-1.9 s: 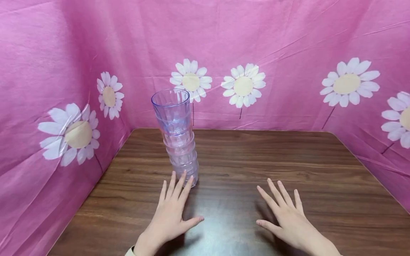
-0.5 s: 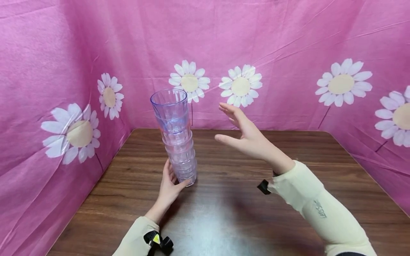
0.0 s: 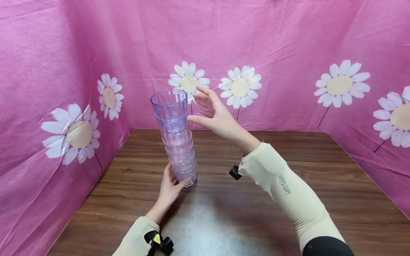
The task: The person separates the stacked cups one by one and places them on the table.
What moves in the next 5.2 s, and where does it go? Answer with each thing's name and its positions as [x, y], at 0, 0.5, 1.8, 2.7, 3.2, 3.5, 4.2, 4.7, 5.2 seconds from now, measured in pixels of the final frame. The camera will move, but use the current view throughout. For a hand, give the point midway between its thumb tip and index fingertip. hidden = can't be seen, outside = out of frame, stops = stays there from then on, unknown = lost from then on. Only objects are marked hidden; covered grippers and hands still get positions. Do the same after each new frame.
blue transparent plastic cup: [170, 112] [170, 112] [169, 110] [168, 108] [170, 100] [174, 92] [193, 88] [213, 93] [232, 105]
right hand: [196, 100] [178, 94] [175, 94] [174, 92] [177, 85] [182, 78] [204, 73] [225, 81] [243, 95]

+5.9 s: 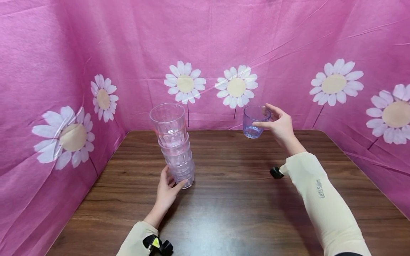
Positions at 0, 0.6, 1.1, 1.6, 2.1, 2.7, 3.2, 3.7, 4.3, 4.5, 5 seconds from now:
blue transparent plastic cup: [255, 122] [273, 134] [292, 142] [309, 147] [315, 151] stops
right hand: [265, 113] [283, 126] [303, 134] [321, 141] [328, 145] [330, 145] [327, 136] [301, 126] [264, 126] [255, 127] [234, 128]

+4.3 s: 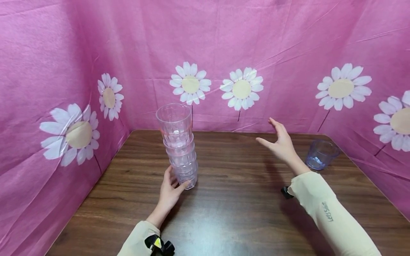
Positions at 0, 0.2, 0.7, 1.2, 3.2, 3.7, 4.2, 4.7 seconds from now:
clear plastic cup: [176, 124] [176, 124] [176, 124] [176, 124] [174, 123] [175, 119] [181, 108] [194, 102]
right hand: [270, 128] [261, 129] [239, 130] [217, 125] [181, 113] [183, 109] [190, 99] [205, 93]

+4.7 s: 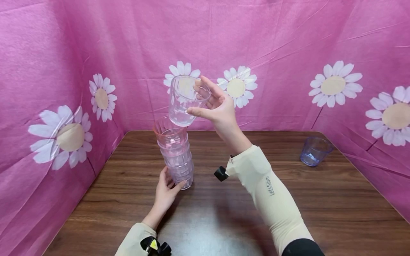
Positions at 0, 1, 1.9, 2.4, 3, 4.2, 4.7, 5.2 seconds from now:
clear plastic cup: [188, 102] [210, 112] [224, 130] [232, 136] [246, 143] [274, 149] [280, 151] [281, 152]
right hand: [198, 92] [222, 106] [233, 124] [241, 130] [254, 137] [283, 145] [291, 148] [291, 149]

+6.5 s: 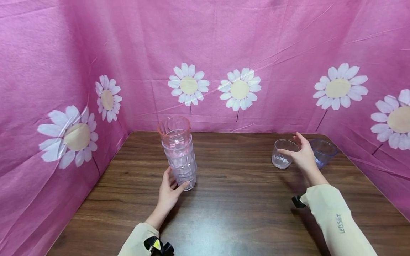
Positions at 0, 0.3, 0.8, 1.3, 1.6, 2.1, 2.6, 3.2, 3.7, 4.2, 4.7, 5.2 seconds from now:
right hand: [295, 142] [287, 138] [268, 138] [246, 141] [234, 143] [216, 142] [204, 135] [192, 126] [186, 126] [183, 130] stops

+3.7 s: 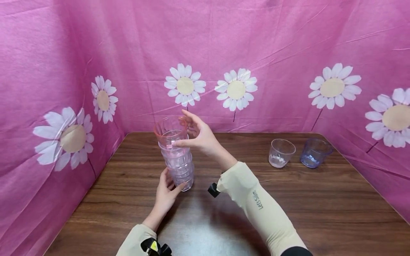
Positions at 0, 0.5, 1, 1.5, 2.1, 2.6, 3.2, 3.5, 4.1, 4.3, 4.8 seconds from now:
pink transparent plastic cup: [172, 134] [172, 134] [171, 135] [170, 132] [174, 124] [186, 120] [204, 122] [211, 125] [220, 134] [223, 136] [231, 143]
right hand: [182, 126] [179, 130] [178, 131] [179, 127] [184, 119] [196, 115] [215, 117] [221, 121] [229, 130] [232, 133] [240, 138]

